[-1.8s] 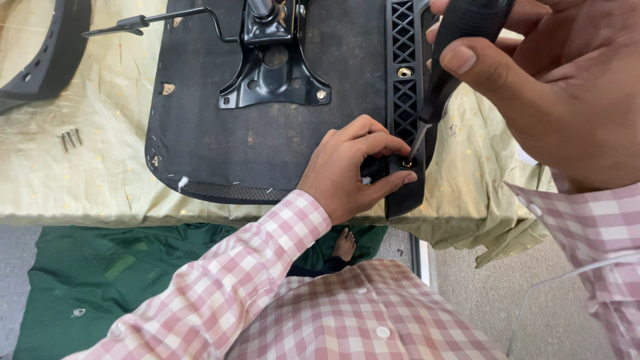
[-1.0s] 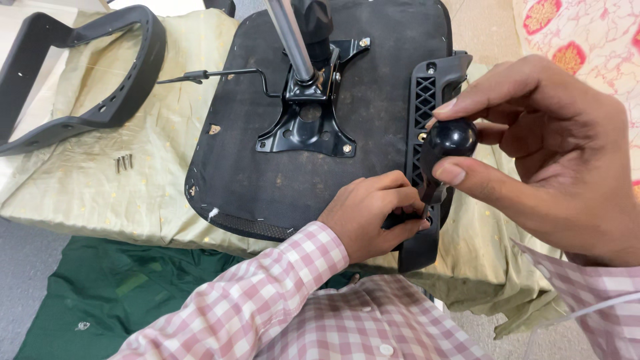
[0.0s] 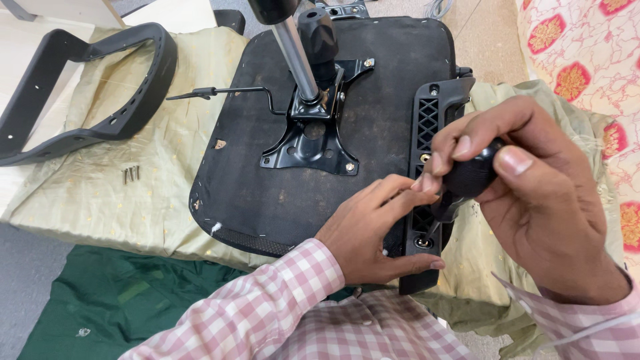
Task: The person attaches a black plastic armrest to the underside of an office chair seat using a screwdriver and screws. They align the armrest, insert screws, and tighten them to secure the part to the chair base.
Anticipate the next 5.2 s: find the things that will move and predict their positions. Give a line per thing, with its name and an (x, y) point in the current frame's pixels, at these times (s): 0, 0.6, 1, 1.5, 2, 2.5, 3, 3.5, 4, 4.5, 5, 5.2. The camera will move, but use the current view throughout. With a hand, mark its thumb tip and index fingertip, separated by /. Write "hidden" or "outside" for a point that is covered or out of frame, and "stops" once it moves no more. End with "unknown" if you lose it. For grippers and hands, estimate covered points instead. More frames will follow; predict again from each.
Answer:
black-handled screwdriver: (461, 185) (460, 181) (446, 183) (449, 179) (454, 180) (454, 184) (452, 183) (450, 185) (454, 185) (465, 184) (458, 184) (454, 186)
left hand: (436, 265)/(429, 206) (423, 246)/(423, 230) (423, 249)/(419, 233) (425, 249)/(421, 232) (419, 248)/(421, 236) (418, 250)/(419, 237) (419, 249)/(419, 236) (420, 250)/(420, 236) (419, 250)/(420, 236) (419, 251)/(422, 239) (413, 261)/(421, 242) (409, 253)/(414, 239)
right hand: (501, 148)/(468, 154) (483, 145)/(488, 134) (467, 168)/(476, 139) (472, 159)/(469, 147) (473, 156)/(477, 141) (480, 158)/(460, 147) (471, 164)/(481, 140) (467, 149)/(459, 140) (464, 145)/(493, 130) (451, 165)/(464, 132) (451, 171)/(472, 137) (474, 174)/(478, 146)

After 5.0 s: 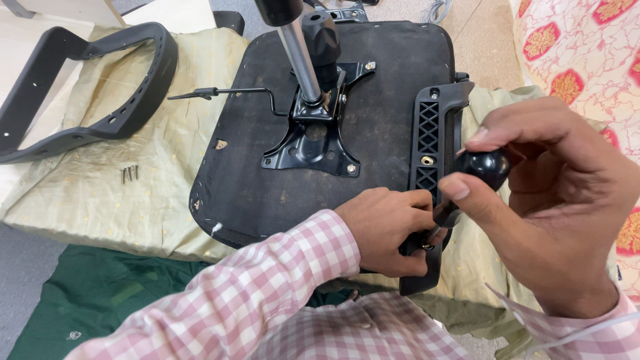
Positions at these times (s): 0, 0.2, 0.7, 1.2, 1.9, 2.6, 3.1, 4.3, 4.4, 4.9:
left hand: (418, 260)/(425, 242) (413, 252)/(418, 238) stops
right hand: (462, 170)/(483, 136) (485, 173)/(489, 145) (483, 168)/(491, 151) (483, 166)/(506, 137) (474, 167)/(500, 135) (490, 166)/(504, 138) (488, 161)/(482, 145) (497, 159)/(503, 127) (513, 161)/(513, 138) (511, 156)/(489, 144)

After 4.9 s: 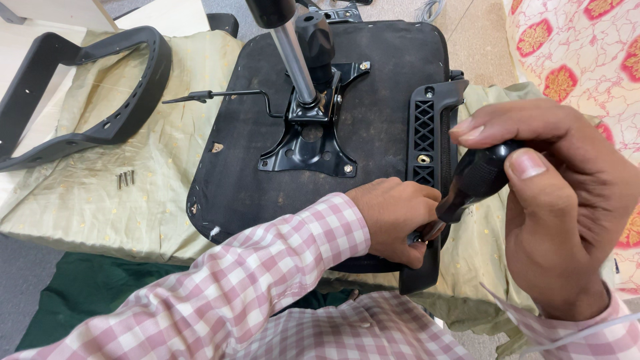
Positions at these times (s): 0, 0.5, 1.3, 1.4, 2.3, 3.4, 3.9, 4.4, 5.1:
left hand: (414, 252)/(417, 237) (415, 253)/(415, 236) (416, 251)/(420, 239) (413, 252)/(416, 239) (413, 253)/(422, 244) (414, 281)/(413, 245) (418, 277)/(421, 246) (421, 266)/(427, 244) (419, 259)/(428, 243)
right hand: (507, 155)/(486, 144) (503, 149)/(502, 140) (514, 158)/(509, 132) (500, 155)/(518, 139) (499, 154)/(496, 145) (519, 158)/(491, 146) (496, 152)/(498, 146) (498, 151)/(495, 144) (504, 150)/(492, 128)

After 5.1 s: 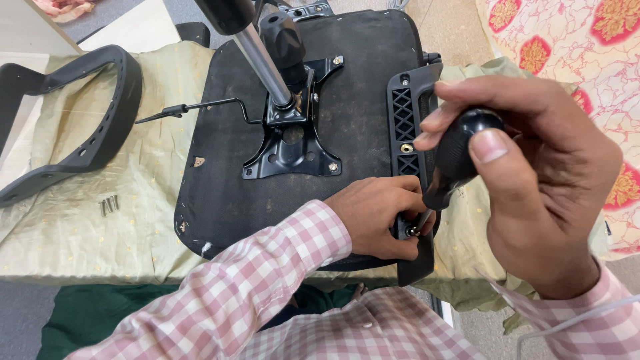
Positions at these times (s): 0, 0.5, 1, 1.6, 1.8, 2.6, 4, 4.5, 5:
black-handled screwdriver: (451, 166) (448, 169) (460, 164) (459, 167) (445, 165) (449, 159) (440, 158) (434, 163) (437, 163)
right hand: (472, 136)/(458, 115) (470, 144)/(452, 125) (478, 139)/(471, 118) (453, 141)/(454, 126) (460, 147)/(462, 109) (516, 113)/(441, 97) (454, 148)/(423, 123) (437, 163)/(423, 139) (418, 170)/(446, 136)

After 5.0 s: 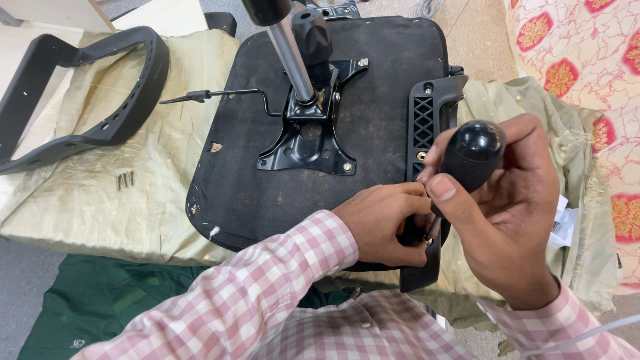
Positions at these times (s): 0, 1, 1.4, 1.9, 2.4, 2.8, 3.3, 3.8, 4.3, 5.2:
black-handled screwdriver: (459, 172) (447, 162) (442, 174) (439, 169) (438, 165) (447, 161) (554, 154) (466, 174) (453, 175) (449, 167)
metal screw: (427, 239) (423, 241) (427, 242) (431, 245) (431, 243) (430, 242) (423, 233) (344, 190) (203, 167) (100, 189)
left hand: (423, 256)/(420, 232) (422, 256)/(422, 241) (425, 255)/(425, 240) (428, 256)/(421, 237) (432, 254)/(420, 239) (433, 254)/(420, 238) (426, 235)/(415, 223) (347, 198)/(347, 181) (218, 179)/(205, 159) (121, 190)/(99, 179)
right hand: (439, 177)/(471, 146) (464, 164)/(443, 114) (422, 189)/(456, 153) (452, 175)/(417, 142) (450, 171)/(414, 145) (444, 172)/(446, 151) (622, 131)/(557, 110) (449, 173)/(494, 118) (420, 180)/(467, 128) (418, 173)/(466, 124)

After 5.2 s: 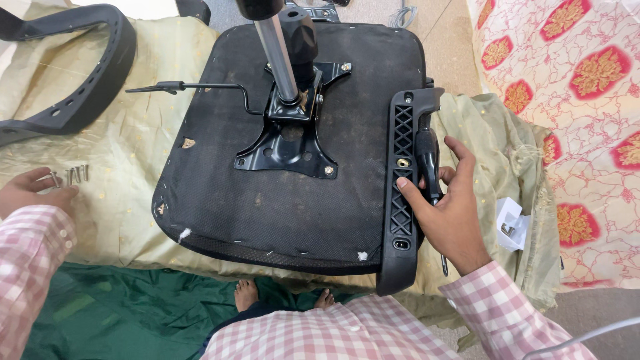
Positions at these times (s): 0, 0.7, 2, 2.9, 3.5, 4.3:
black-handled screwdriver: (431, 180) (430, 177) (429, 179) (460, 80) (467, 87) (483, 122)
metal screw: (55, 179) (66, 175) (74, 172) stops
left hand: (77, 181)/(49, 167) (90, 178)/(59, 175) (125, 176)/(120, 171) (408, 206)/(396, 149) (404, 209)/(398, 164) (409, 208)/(411, 165)
right hand: (403, 184)/(448, 141) (401, 182)/(446, 139) (407, 178)/(440, 142) (474, 55)/(486, 26) (472, 60)/(503, 32) (495, 105)/(530, 96)

